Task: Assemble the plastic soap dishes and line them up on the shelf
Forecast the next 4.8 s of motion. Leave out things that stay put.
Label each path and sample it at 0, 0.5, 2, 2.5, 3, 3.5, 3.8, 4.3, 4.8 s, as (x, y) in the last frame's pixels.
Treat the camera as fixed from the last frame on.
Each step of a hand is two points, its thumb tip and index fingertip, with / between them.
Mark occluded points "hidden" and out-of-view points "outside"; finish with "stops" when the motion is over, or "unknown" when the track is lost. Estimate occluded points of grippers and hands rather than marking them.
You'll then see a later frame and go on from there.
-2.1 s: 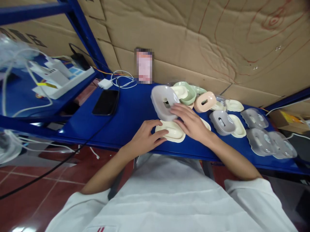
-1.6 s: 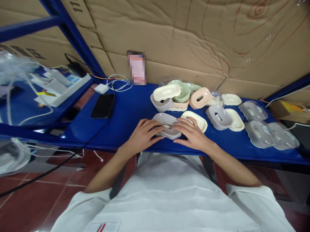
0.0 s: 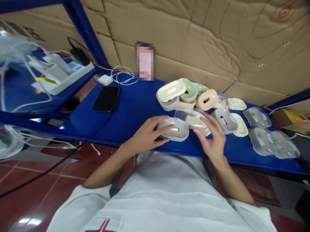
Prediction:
lavender soap dish body: (173, 129) (175, 129) (179, 132) (183, 134) (245, 112) (241, 116) (241, 115) (243, 118) (243, 118)
clear lid with sticker: (190, 117) (175, 125) (179, 128) (183, 130) (245, 109) (241, 114) (241, 113) (244, 116) (244, 116)
lavender soap dish body: (224, 121) (224, 121) (216, 119) (208, 120) (208, 120) (208, 120) (208, 120) (198, 121) (181, 128)
cream soap dish base: (199, 124) (199, 124) (199, 124) (199, 124) (199, 124) (199, 124) (199, 124) (180, 123) (183, 138)
left hand: (166, 137)/(173, 126) (166, 139)/(171, 121) (166, 142)/(168, 127) (168, 148)/(172, 130) (171, 147)/(180, 128) (171, 147)/(180, 131) (172, 147)/(181, 133) (172, 145)/(182, 136) (166, 138)/(178, 136)
right hand: (195, 129)/(199, 114) (179, 140)/(179, 126) (220, 127)/(219, 123) (201, 142)/(212, 124) (234, 118)/(252, 109) (232, 120)/(248, 113) (235, 120)/(246, 114) (195, 137)/(194, 126) (185, 144)/(182, 134)

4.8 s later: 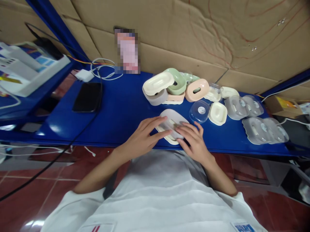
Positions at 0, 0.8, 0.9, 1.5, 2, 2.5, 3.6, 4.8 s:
lavender soap dish body: (172, 124) (172, 135) (173, 135) (170, 132) (168, 131) (168, 131) (176, 125) (260, 104)
clear lid with sticker: (199, 111) (198, 119) (195, 120) (171, 129) (168, 128) (169, 128) (177, 122) (261, 101)
cream soap dish base: (218, 113) (218, 113) (218, 113) (218, 113) (218, 113) (218, 113) (218, 113) (206, 115)
left hand: (159, 136)/(171, 132) (165, 145)/(168, 142) (163, 144)/(168, 142) (165, 142)/(172, 128) (164, 141)/(168, 127) (164, 140)/(167, 129) (163, 139)/(166, 122) (164, 139)/(169, 131)
right hand: (179, 139)/(175, 130) (188, 126)/(194, 117) (188, 127)/(193, 120) (177, 145)/(169, 137) (175, 143)/(167, 134) (175, 142)/(166, 132) (183, 137)/(182, 123) (205, 127)/(201, 120)

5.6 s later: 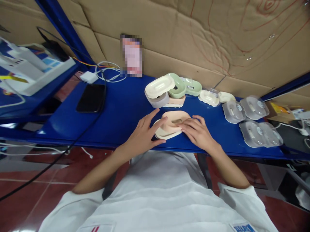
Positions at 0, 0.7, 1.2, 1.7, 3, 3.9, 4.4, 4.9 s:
peach soap dish body: (174, 122) (171, 124) (172, 124) (171, 123) (169, 125) (185, 110) (210, 95) (210, 95)
clear lid with sticker: (210, 96) (208, 98) (208, 98) (181, 114) (169, 122) (186, 107) (212, 93) (212, 93)
clear lid with sticker: hidden hidden hidden (212, 108) (209, 106) (203, 111) (199, 115) (199, 115)
cream soap dish base: (209, 99) (209, 99) (209, 99) (209, 99) (204, 103) (198, 108) (193, 112) (193, 112)
left hand: (164, 139)/(166, 119) (162, 136)/(166, 131) (161, 135)/(166, 130) (160, 133)/(164, 117) (161, 136)/(161, 124) (162, 136)/(163, 120) (163, 140)/(168, 133) (164, 141)/(167, 136)
right hand: (184, 129)/(176, 125) (201, 101)/(195, 93) (204, 101)/(207, 93) (186, 120)/(183, 110) (205, 105)/(206, 97) (188, 124)/(187, 108) (220, 92)/(221, 90) (222, 88)/(223, 92)

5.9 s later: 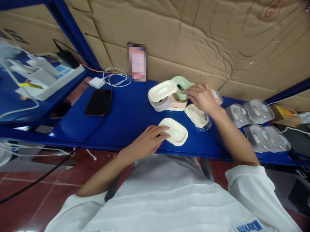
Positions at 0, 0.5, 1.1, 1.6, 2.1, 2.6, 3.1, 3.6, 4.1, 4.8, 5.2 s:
green soap dish body: (181, 88) (178, 129) (173, 130) (177, 138) (175, 138) (176, 136) (176, 137) (176, 136) (223, 120) stops
cream soap dish base: (173, 131) (173, 140) hidden hidden hidden hidden hidden hidden hidden hidden hidden
clear lid with sticker: (201, 119) (201, 119) (201, 119) (189, 123) (177, 133) (177, 133) (177, 133) (177, 133) (224, 117) stops
lavender soap dish body: (160, 104) (160, 104) (160, 104) (160, 104) (160, 104) (160, 104) (160, 104) (160, 104) (160, 104) (173, 124) (170, 119)
cream soap dish base: (196, 115) (196, 115) (196, 115) (196, 115) (196, 115) (196, 115) (196, 115) (196, 115) (196, 115) (188, 125) (178, 131)
left hand: (161, 139)/(170, 138) (165, 139)/(173, 126) (165, 138)/(167, 135) (168, 145)/(173, 129) (168, 147)/(175, 130) (167, 146)/(172, 131) (167, 145)/(173, 130) (167, 145)/(174, 130) (166, 138)/(171, 124) (160, 139)/(174, 136) (160, 133)/(170, 126)
right hand: (187, 95)/(181, 94) (193, 144)/(186, 138) (180, 146)/(174, 139) (196, 136)/(195, 123) (184, 148)/(184, 135) (181, 151)/(180, 138) (182, 150)/(181, 138) (180, 151)/(182, 134) (220, 126)/(231, 118) (186, 139)/(182, 129) (178, 145)/(176, 129)

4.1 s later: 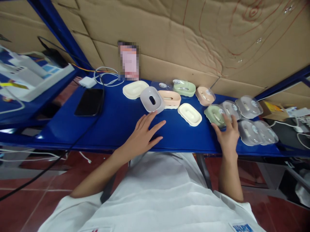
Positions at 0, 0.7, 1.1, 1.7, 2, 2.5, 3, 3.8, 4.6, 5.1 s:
lavender soap dish body: (152, 101) (166, 121) (164, 116) (172, 121) (171, 120) (171, 121) (167, 126) (171, 124) (169, 124) (168, 125)
cream soap dish base: (190, 114) (181, 121) (171, 127) (172, 131) hidden hidden hidden hidden hidden hidden
clear lid with sticker: (183, 84) (183, 84) (183, 84) (183, 84) (183, 84) (183, 84) (183, 84) (179, 85) (169, 120) (168, 120)
left hand: (160, 135)/(165, 121) (155, 137)/(169, 134) (154, 131)/(164, 123) (157, 135)/(168, 128) (159, 136)/(166, 126) (160, 136)/(166, 128) (145, 98)/(152, 85) (181, 89)/(181, 82) (161, 134)/(168, 121) (159, 132)/(166, 120)
right hand: (213, 122)/(223, 114) (180, 136)/(176, 126) (173, 142)/(170, 126) (176, 135)/(176, 123) (177, 132)/(176, 121) (175, 134)/(173, 124) (174, 136)/(171, 123) (174, 137)/(178, 117) (176, 134)/(181, 115) (177, 133)/(178, 116)

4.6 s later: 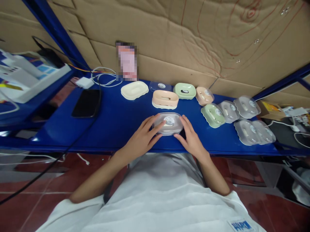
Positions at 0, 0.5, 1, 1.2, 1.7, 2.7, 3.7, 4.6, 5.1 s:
lavender soap dish body: (168, 125) (167, 126) (167, 127) (167, 126) (168, 126) (167, 126) (185, 94) stops
clear lid with sticker: (168, 121) (167, 121) (167, 122) (167, 122) (168, 123) (168, 123) (185, 90) (188, 92) (188, 92)
peach soap dish body: (165, 99) (165, 99) (165, 99) (165, 99) (165, 99) (165, 99) (146, 113) (166, 112) (166, 122)
cream soap dish base: (165, 107) (165, 107) (165, 107) (165, 107) (165, 107) (165, 107) (137, 120) (159, 124) (166, 133)
green soap dish body: (185, 91) (185, 91) (185, 91) (185, 91) (184, 93) (151, 97) stops
left hand: (160, 135)/(166, 122) (158, 133)/(165, 121) (160, 135)/(164, 124) (160, 134)/(164, 124) (160, 135)/(164, 125) (159, 135)/(164, 122) (155, 131)/(162, 124) (157, 134)/(159, 119) (157, 133)/(163, 123)
right hand: (174, 135)/(179, 115) (176, 134)/(177, 117) (175, 135)/(175, 121) (178, 134)/(176, 121) (184, 102)/(183, 98) (173, 139)/(163, 120) (174, 101)/(174, 92) (176, 118)/(169, 115) (177, 133)/(169, 126)

